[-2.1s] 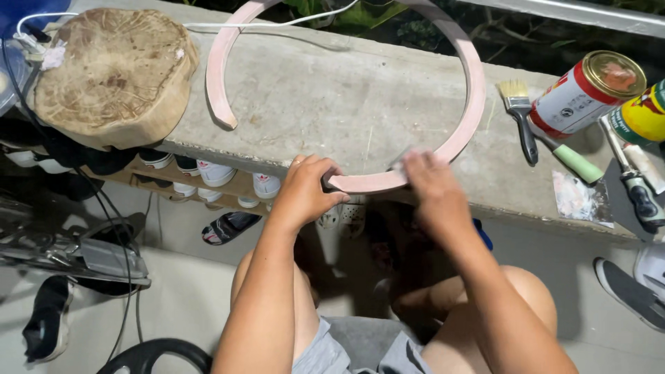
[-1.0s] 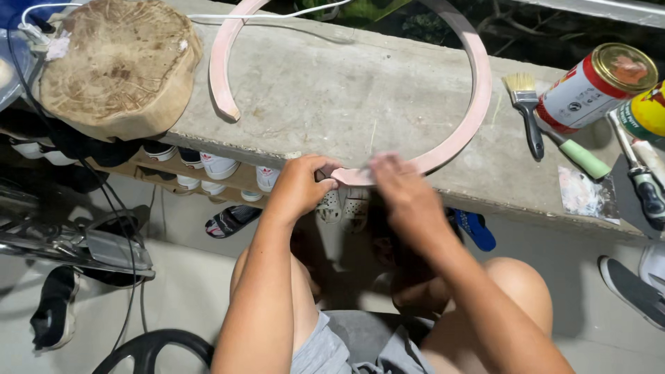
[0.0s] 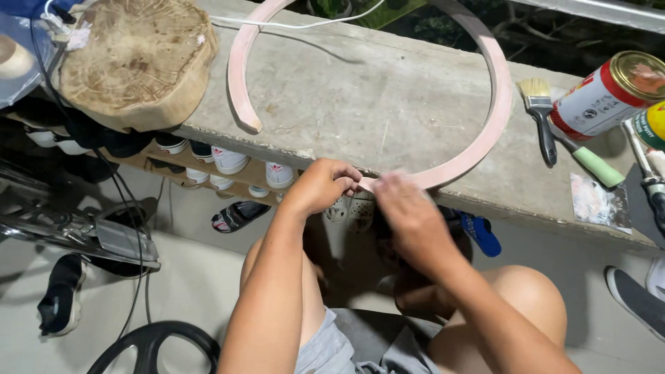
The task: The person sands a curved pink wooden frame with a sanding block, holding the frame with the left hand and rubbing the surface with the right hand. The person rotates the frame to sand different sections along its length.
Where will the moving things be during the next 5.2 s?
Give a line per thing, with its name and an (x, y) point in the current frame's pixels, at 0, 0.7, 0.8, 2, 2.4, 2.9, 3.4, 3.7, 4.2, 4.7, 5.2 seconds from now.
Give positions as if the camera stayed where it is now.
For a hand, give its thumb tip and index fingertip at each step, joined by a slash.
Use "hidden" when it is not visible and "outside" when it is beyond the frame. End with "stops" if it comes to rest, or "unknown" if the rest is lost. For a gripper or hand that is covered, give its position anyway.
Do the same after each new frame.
gray sandpaper block: (386, 181) (390, 189) (391, 189) (405, 186) (437, 176) (380, 191) (374, 196) (371, 202) (388, 207) (368, 205) (368, 207)
left hand: (348, 180)/(361, 178) (344, 179)/(358, 179) (349, 179)/(362, 177) (353, 174)/(365, 174) (352, 172)/(361, 171) (367, 176)/(365, 174) (362, 175)/(364, 177) (369, 171)/(368, 175) (374, 171)/(370, 181) (376, 171)/(375, 173) (364, 158)/(363, 177)
right hand: (404, 210)/(379, 182) (408, 216)/(376, 201) (407, 214)/(377, 201) (426, 208)/(395, 193) (448, 172)/(439, 157) (403, 190)/(380, 176) (394, 202)/(375, 180) (389, 209)/(372, 187) (397, 211)/(382, 191) (387, 206)/(370, 186) (387, 210)/(368, 188)

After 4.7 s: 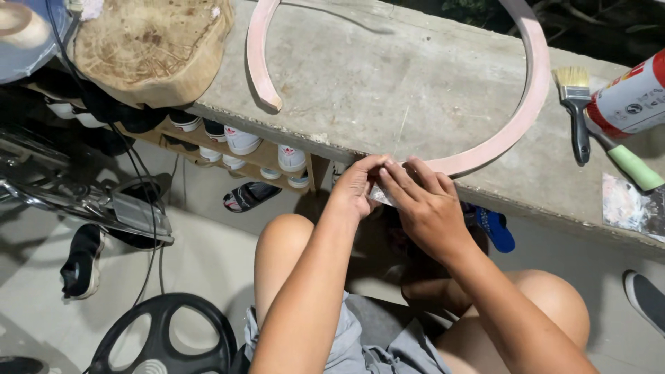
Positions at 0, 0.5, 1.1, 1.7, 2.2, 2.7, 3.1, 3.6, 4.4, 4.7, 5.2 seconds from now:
gray sandpaper block: (381, 193) (381, 195) (385, 197) (378, 190) (393, 198) (381, 196) (386, 198) (376, 193) (408, 197) (458, 186) (396, 185)
left hand: (392, 158)/(391, 160) (380, 144)/(378, 163) (445, 166)/(428, 134) (448, 169)/(439, 132) (446, 167)/(438, 131) (448, 169)/(439, 131) (446, 167)/(438, 131) stops
right hand: (401, 195)/(385, 174) (401, 199)/(382, 175) (406, 200)/(388, 177) (402, 196)/(383, 175) (409, 204)/(388, 183) (404, 203)/(383, 182) (407, 202)/(385, 181) (401, 198)/(382, 178) (428, 202)/(410, 181) (477, 211)/(466, 172) (415, 199)/(395, 175)

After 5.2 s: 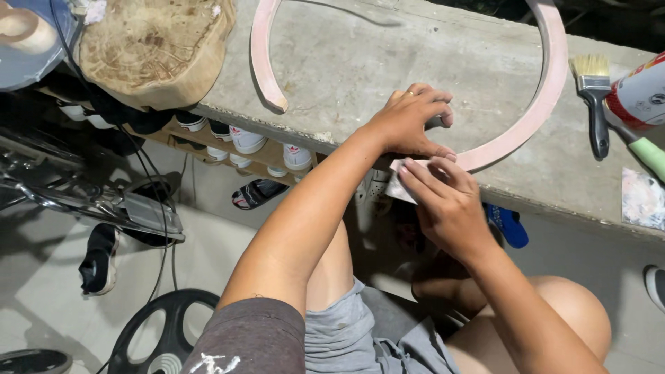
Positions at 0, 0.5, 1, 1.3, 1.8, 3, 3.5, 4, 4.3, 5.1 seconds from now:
right hand: (420, 196)/(400, 173) (415, 191)/(399, 175) (415, 194)/(396, 176) (415, 189)/(396, 173) (413, 185)/(395, 170) (416, 187)/(399, 171) (418, 186)/(402, 171) (420, 187)/(404, 172) (424, 190)/(407, 174) (416, 182)/(401, 164)

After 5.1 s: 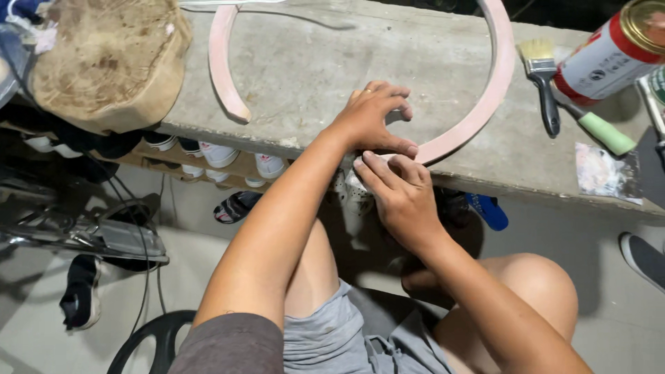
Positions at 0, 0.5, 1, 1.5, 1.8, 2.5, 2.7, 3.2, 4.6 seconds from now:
curved pink wooden frame: (503, 44) (505, 46) (501, 40) (493, 43) (492, 40) (496, 32) (500, 38) (504, 39) (522, 33)
gray sandpaper block: (357, 177) (409, 163) (451, 131) (422, 153) (419, 153) (397, 159) (464, 121) (446, 138) (470, 105)
left hand: (415, 153)/(406, 120) (389, 127)/(387, 125) (390, 166)/(381, 153) (390, 169)/(373, 145) (392, 171)/(372, 144) (396, 171)/(371, 139) (398, 175)/(377, 149) (396, 173)/(376, 151) (385, 168)/(369, 151)
right hand: (380, 177)/(364, 160) (426, 171)/(410, 158) (460, 156)/(451, 126) (428, 158)/(428, 144) (435, 167)/(427, 144) (425, 152)/(412, 144) (477, 129)/(461, 123) (461, 137)/(457, 122) (476, 131)/(475, 102)

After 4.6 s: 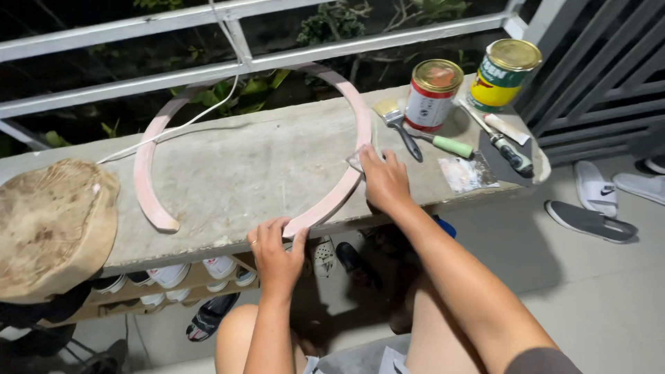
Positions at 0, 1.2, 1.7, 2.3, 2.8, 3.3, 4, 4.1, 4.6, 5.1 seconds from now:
curved pink wooden frame: (359, 108) (350, 100) (351, 98) (338, 105) (343, 113) (347, 123) (355, 148) stops
gray sandpaper block: (357, 161) (362, 131) (356, 158) (351, 160) (349, 164) (345, 183) (455, 131) (434, 135) (283, 187) (258, 197)
left hand: (310, 233)/(291, 224) (309, 236)/(293, 224) (352, 206)/(335, 183) (326, 229)/(315, 216) (334, 236)/(319, 220) (330, 236)/(318, 220) (326, 237)/(319, 220) (326, 236)/(318, 222) (308, 237)/(300, 235) (288, 241)/(289, 254)
right hand: (370, 177)/(360, 157) (374, 152)/(368, 131) (365, 150)/(370, 150) (361, 177)/(352, 157) (368, 184)/(357, 158) (362, 191)/(353, 170) (459, 148)/(440, 127) (435, 153)/(417, 128) (294, 215)/(276, 186) (280, 229)/(255, 196)

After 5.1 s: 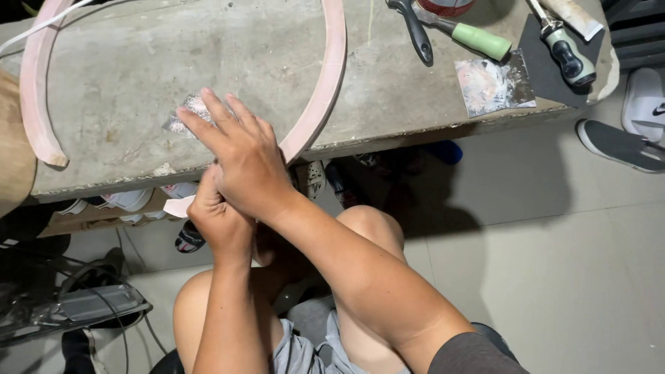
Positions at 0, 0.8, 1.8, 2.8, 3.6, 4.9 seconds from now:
curved pink wooden frame: (335, 36) (303, 32) outside outside (307, 1) (297, 1)
gray sandpaper block: (191, 115) (296, 129) (322, 106) (305, 126) (362, 69) (346, 101)
left hand: (239, 175)/(239, 192) (274, 183)/(261, 163) (274, 181)/(268, 154) (288, 177)/(275, 154) (326, 201)/(307, 188) (324, 205)/(311, 176)
right hand: (229, 159)/(184, 114) (307, 120)/(292, 94) (331, 106)/(327, 82) (320, 121)/(312, 99) (364, 93)/(361, 69) (352, 98)/(349, 81)

